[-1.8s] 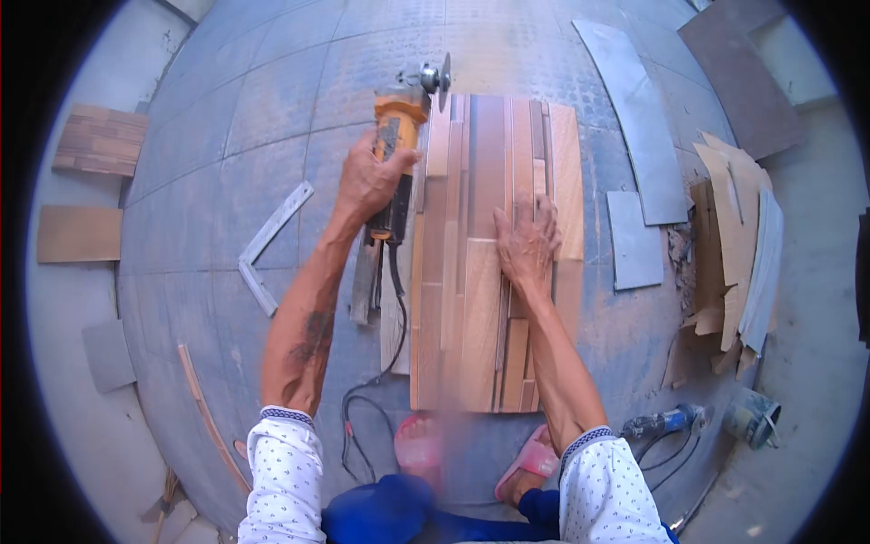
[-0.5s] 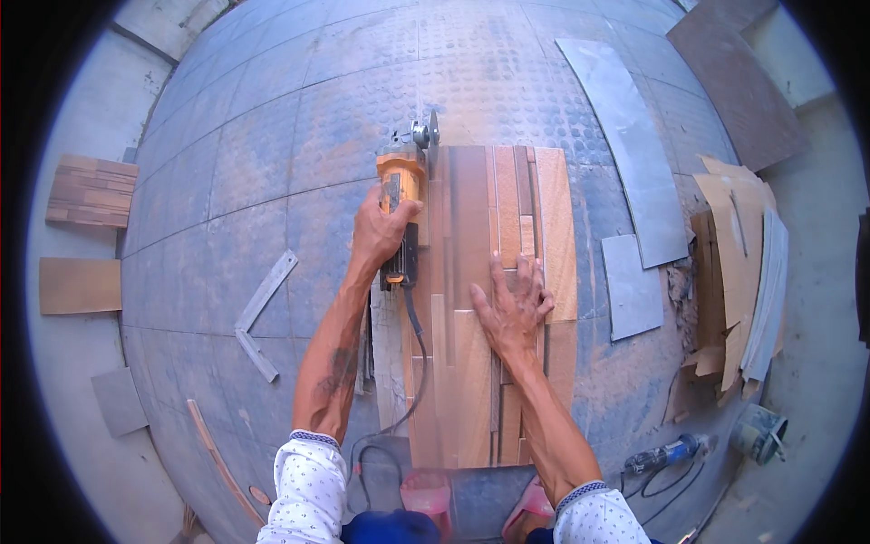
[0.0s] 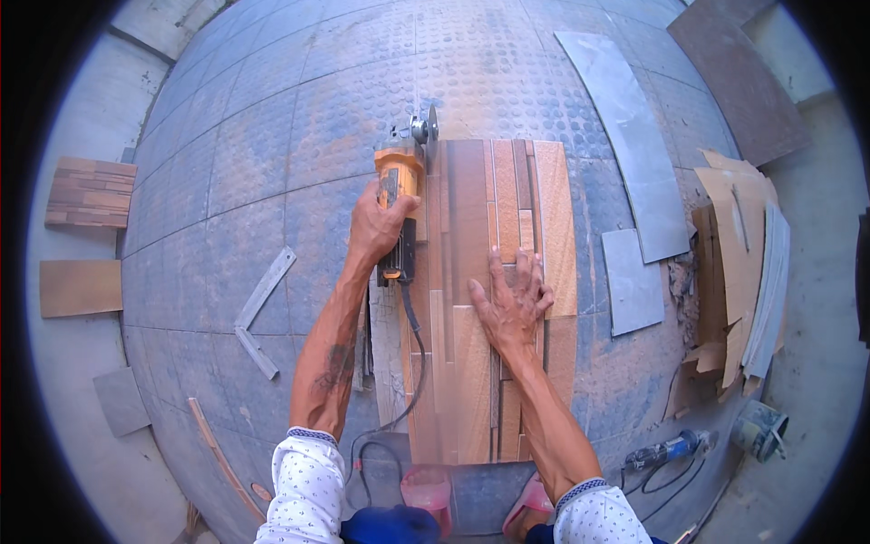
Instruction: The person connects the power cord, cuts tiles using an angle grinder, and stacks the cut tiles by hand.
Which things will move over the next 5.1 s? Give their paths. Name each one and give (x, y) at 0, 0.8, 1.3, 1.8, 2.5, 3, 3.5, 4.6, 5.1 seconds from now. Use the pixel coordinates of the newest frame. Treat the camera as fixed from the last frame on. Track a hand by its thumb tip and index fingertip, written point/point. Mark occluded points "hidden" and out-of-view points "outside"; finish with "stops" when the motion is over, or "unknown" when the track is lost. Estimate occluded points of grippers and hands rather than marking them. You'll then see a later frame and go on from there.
orange and black angle grinder: (398, 189) (402, 185) (401, 181) (400, 188) (399, 200) (400, 208) (399, 213) (399, 244) (398, 256)
left hand: (413, 192)/(397, 187) (416, 181)/(394, 185) (416, 176)/(396, 181) (415, 183)/(396, 189) (412, 199)/(394, 205) (412, 204)/(392, 210) (410, 214)/(386, 215) (416, 249)/(377, 236) (416, 261)/(377, 243)
right hand: (474, 284)/(494, 250) (475, 282)/(495, 250) (475, 280)/(494, 247) (473, 280)/(493, 246) (475, 279)/(494, 246) (470, 281)/(494, 246) (379, 300)/(426, 244) (379, 331)/(417, 271) (383, 345)/(419, 282)

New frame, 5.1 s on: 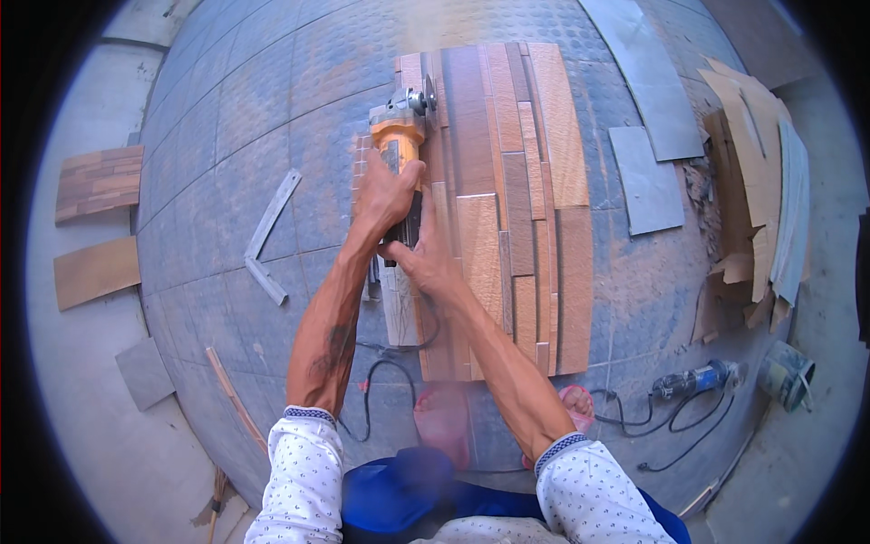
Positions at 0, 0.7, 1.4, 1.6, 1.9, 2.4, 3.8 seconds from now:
orange and black angle grinder: (398, 155) (399, 174) (397, 174) (399, 177) (399, 184) (399, 190) (399, 232)
left hand: (417, 158)/(379, 151) (415, 181)/(382, 167) (417, 176)/(381, 172) (418, 181)/(381, 172) (417, 189)/(380, 179) (419, 195)/(382, 184) (421, 237)/(382, 227)
right hand: (385, 242)/(422, 181) (386, 268)/(429, 198) (386, 263)/(426, 199) (388, 268)/(424, 204) (389, 277)/(427, 212) (388, 284)/(424, 215) (391, 328)/(428, 255)

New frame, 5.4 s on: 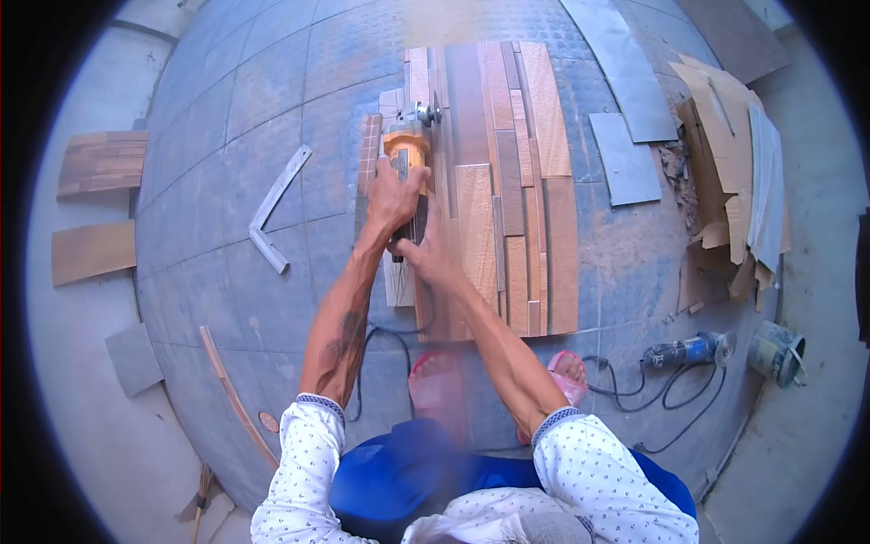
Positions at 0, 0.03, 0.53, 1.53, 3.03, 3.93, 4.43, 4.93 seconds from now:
orange and black angle grinder: (406, 160) (406, 160) (406, 166) (405, 194) (405, 228) (345, 271) (358, 293) (370, 273)
left hand: (423, 164)/(394, 164) (423, 162)/(394, 163) (424, 168)/(388, 168) (423, 197)/(389, 195) (423, 232)/(388, 226) (359, 270)/(341, 246) (375, 296)/(362, 280) (379, 257)/(371, 252)
right hand: (395, 241)/(427, 188) (396, 239)/(428, 186) (397, 244)/(425, 192) (401, 277)/(428, 218) (394, 314)/(430, 253) (354, 366)/(378, 290) (514, 319)/(516, 324) (503, 299)/(509, 304)

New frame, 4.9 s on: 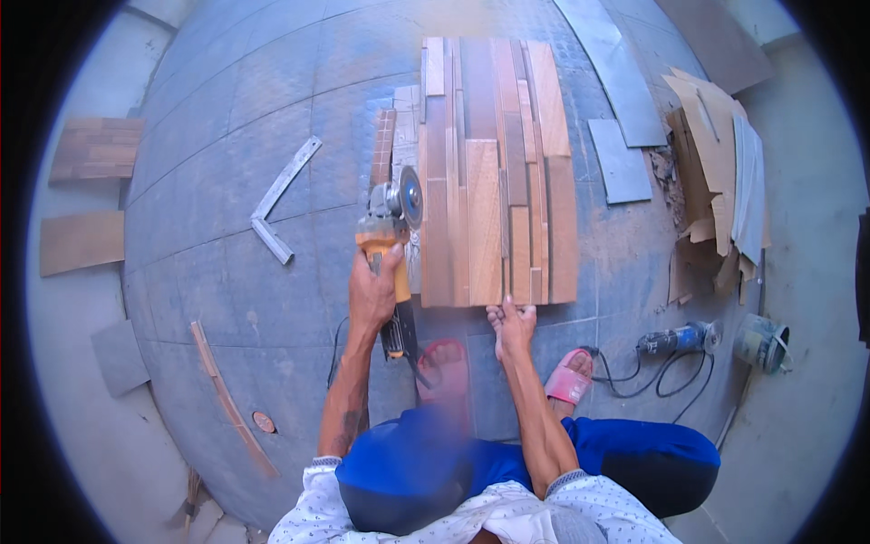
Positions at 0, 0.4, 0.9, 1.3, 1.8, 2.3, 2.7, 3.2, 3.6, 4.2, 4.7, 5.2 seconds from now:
orange and black angle grinder: (385, 261) (405, 214) (408, 193) (409, 194) (413, 179) (410, 198) (409, 206) (410, 211) (410, 220) (410, 234) (410, 244) (410, 255)
left hand: (397, 244)/(384, 241) (420, 194)/(396, 206) (425, 173)/(395, 188) (429, 174)/(393, 194) (430, 158)/(406, 184) (429, 179)/(395, 194) (426, 188)/(391, 205) (430, 193)/(391, 208) (429, 202)/(392, 216) (429, 216)/(393, 228) (428, 226)/(393, 237) (426, 237)/(395, 246)
right hand: (506, 291)/(511, 297) (489, 291)/(490, 299) (499, 293)/(499, 293) (500, 292)/(497, 293) stops

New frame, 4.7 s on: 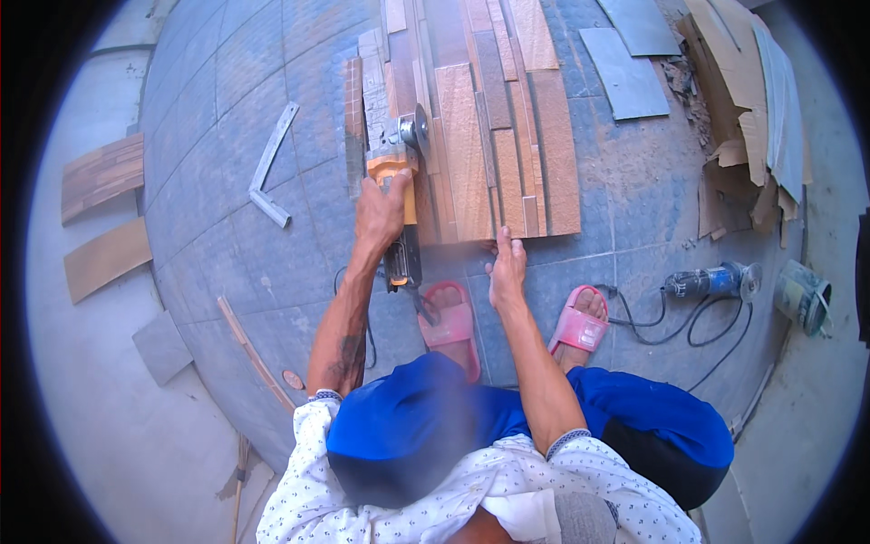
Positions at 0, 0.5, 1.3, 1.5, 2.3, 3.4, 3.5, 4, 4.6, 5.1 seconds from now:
orange and black angle grinder: (394, 188) (395, 198) (397, 219) (399, 224) (400, 239) (404, 258) (403, 259) (403, 264) (405, 274) (407, 281)
left hand: (405, 167)/(379, 183) (405, 178)/(382, 192) (408, 199)/(385, 212) (408, 204)/(388, 217) (411, 220)/(391, 229) (415, 239)/(392, 248) (415, 240)/(392, 251) (416, 245)/(393, 256) (416, 254)/(391, 264) (419, 261)/(393, 271)

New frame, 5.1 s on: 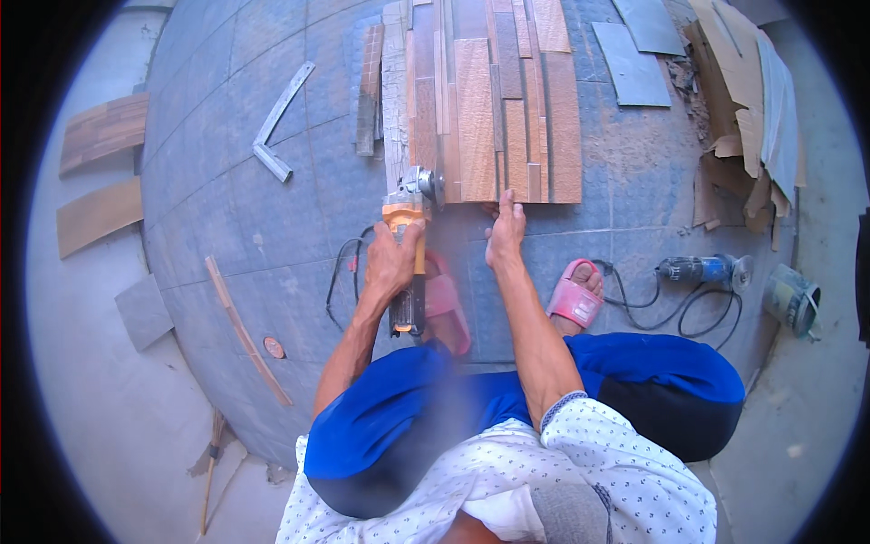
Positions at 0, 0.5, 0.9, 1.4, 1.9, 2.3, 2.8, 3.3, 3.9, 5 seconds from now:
orange and black angle grinder: (406, 237) (408, 244) (397, 240) (348, 217) (357, 215) (358, 208) (339, 232) (342, 239) (317, 235) (317, 235)
narrow brown tile strip: hidden hidden hidden (419, 82) (419, 82) (419, 82) (415, 91) (390, 81) (317, 81) (241, 320)
left hand: (420, 216)/(391, 231) (420, 226)/(394, 240) (408, 221)/(387, 235) (335, 193)/(349, 200) (357, 200)/(359, 197) (371, 213)/(359, 208) (348, 233)/(346, 227) (349, 243)/(332, 237) (347, 140)/(294, 131) (290, 345)/(269, 350)
right hand: (513, 186)/(501, 193) (512, 184)/(502, 191) (515, 186)/(502, 192) (385, 261)/(361, 299) (381, 258)/(379, 272) (367, 272)/(385, 246) (427, 203)/(431, 200) (384, 178)/(391, 176) (349, 255)/(353, 228) (476, 41)/(480, 44)

